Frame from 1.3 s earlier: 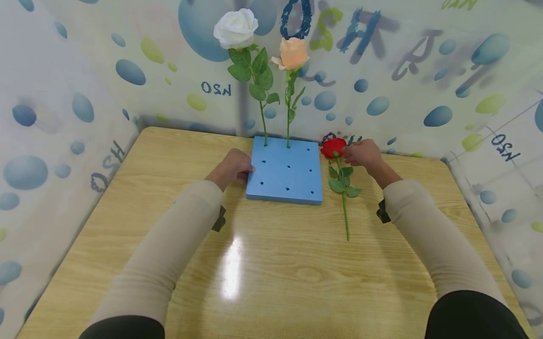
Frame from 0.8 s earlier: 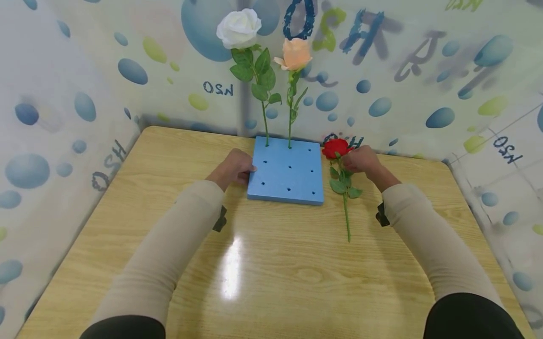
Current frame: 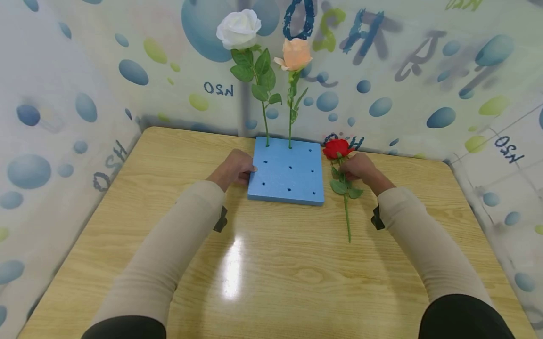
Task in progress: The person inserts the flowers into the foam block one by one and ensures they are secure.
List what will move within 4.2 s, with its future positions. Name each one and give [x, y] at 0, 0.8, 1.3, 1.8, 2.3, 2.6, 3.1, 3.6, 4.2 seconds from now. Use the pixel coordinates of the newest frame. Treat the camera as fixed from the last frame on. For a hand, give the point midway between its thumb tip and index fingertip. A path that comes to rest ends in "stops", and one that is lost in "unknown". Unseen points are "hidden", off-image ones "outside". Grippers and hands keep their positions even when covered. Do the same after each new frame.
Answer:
red artificial rose: [344, 177] [346, 172] [347, 163] [346, 152] [346, 138] [347, 128] [349, 111] [347, 95] [337, 93]
right hand: [337, 171] [342, 162] [342, 152] [340, 141] [342, 125] [344, 115] [346, 96] [344, 82] [335, 80]

